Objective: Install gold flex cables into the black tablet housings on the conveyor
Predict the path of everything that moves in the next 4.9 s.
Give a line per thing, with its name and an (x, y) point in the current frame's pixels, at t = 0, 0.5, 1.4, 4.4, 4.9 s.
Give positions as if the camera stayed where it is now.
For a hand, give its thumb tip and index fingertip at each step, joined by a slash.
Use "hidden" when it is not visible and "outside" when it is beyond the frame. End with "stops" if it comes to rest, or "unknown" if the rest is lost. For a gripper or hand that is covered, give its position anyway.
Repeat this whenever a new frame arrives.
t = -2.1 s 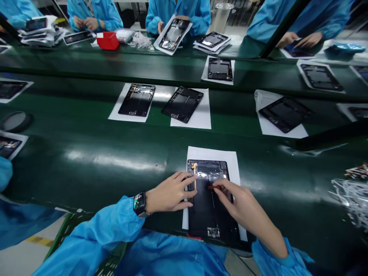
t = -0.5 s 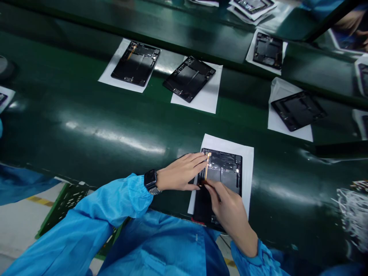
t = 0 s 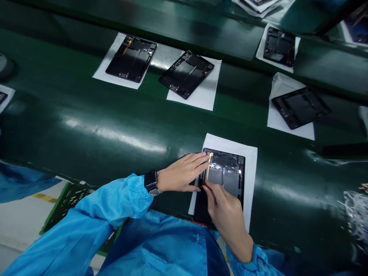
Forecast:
gold flex cable: (208, 169) (208, 169) (209, 180) hidden hidden
gold flex cable: hidden hidden (280, 175) (303, 173) (311, 179)
right hand: (208, 189)/(204, 184) (211, 192)/(208, 187) (234, 194)/(226, 189) (280, 177)/(281, 176) (291, 182)/(292, 180)

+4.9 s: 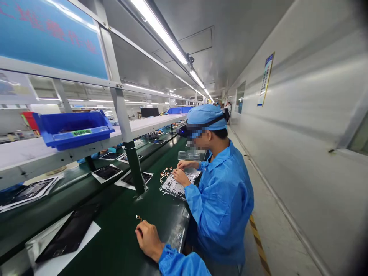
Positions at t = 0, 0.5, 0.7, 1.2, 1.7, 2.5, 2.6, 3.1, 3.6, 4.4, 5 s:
black tablet housing: hidden outside (81, 241) outside outside stops
gold flex cable: (140, 219) (139, 222) (140, 223) (149, 216) (116, 263) outside outside outside outside outside outside
white protective sheet: hidden outside (85, 249) outside stops
right hand: (138, 232)/(136, 232) (138, 227)/(139, 226) (143, 223)/(145, 222) (147, 218)/(151, 212) (118, 259)/(117, 257) outside outside outside outside outside outside

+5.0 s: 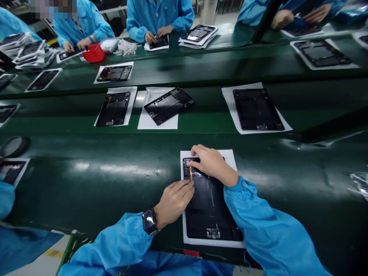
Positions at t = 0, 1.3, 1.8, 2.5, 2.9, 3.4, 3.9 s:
gold flex cable: (191, 174) (187, 186) (170, 186) (162, 189) (163, 187) (168, 190) (174, 191)
left hand: (192, 194)/(195, 190) (189, 207)/(194, 195) (186, 207)/(191, 183) (186, 208)/(190, 185) (186, 207)/(190, 184) (187, 208)/(190, 185) (188, 200)/(191, 181)
right hand: (189, 163)/(194, 155) (213, 197)/(208, 193) (192, 196)/(189, 196) (192, 199)/(188, 196) (191, 199)/(186, 196) (195, 198)/(191, 195) (197, 196)/(192, 190)

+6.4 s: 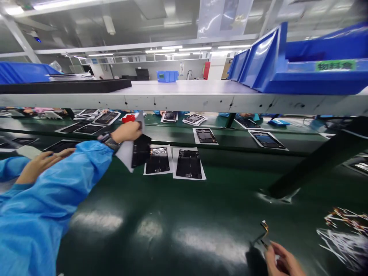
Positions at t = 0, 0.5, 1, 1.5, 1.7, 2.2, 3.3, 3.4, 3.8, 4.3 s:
black tablet housing: hidden (230, 235) (210, 252) (208, 248) (200, 246) (199, 253) (204, 252) stops
gold flex cable: hidden outside outside outside outside outside outside (236, 265) (195, 223) (186, 216)
white protective sheet: hidden (217, 225) (201, 251) stops

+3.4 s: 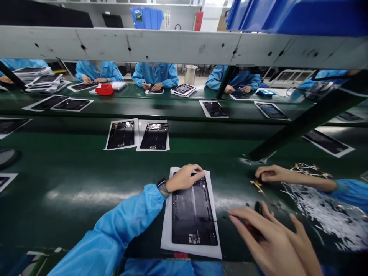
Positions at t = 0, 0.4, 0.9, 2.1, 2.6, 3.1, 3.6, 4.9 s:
gold flex cable: (223, 217) (186, 189) (178, 185) (179, 185) (180, 186) (180, 186) (180, 186) (176, 189)
left hand: (205, 175)/(204, 176) (182, 199)/(185, 189) (175, 195)/(178, 194) (179, 199)/(181, 197) (179, 202)/(181, 199) (179, 203)/(182, 199) (178, 206)/(182, 196) (177, 210)/(178, 185)
right hand: (234, 217)/(228, 214) (191, 177)/(189, 180) (179, 175)/(177, 176) (179, 177)/(182, 173) (180, 177)/(184, 172) (179, 177)/(184, 171) (195, 178)/(189, 179) (178, 204)/(176, 203)

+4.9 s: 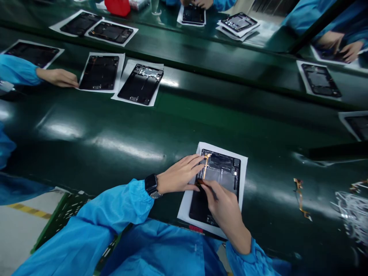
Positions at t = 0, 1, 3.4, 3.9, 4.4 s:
black tablet housing: (140, 84) (140, 84) (227, 101) (264, 190) (226, 198)
gold flex cable: (204, 169) (208, 70) stops
gold flex cable: (301, 199) (301, 199) (303, 188) (297, 209) (288, 239)
white protective sheet: (138, 83) (138, 83) (204, 107) (250, 190) (220, 196)
left hand: (199, 189)/(208, 165) (210, 170)/(213, 152) (214, 99)/(210, 100) (255, 188)/(254, 177) (216, 189)/(213, 175)
right hand: (206, 186)/(202, 184) (231, 181)/(228, 177) (346, 202)/(332, 201) unknown

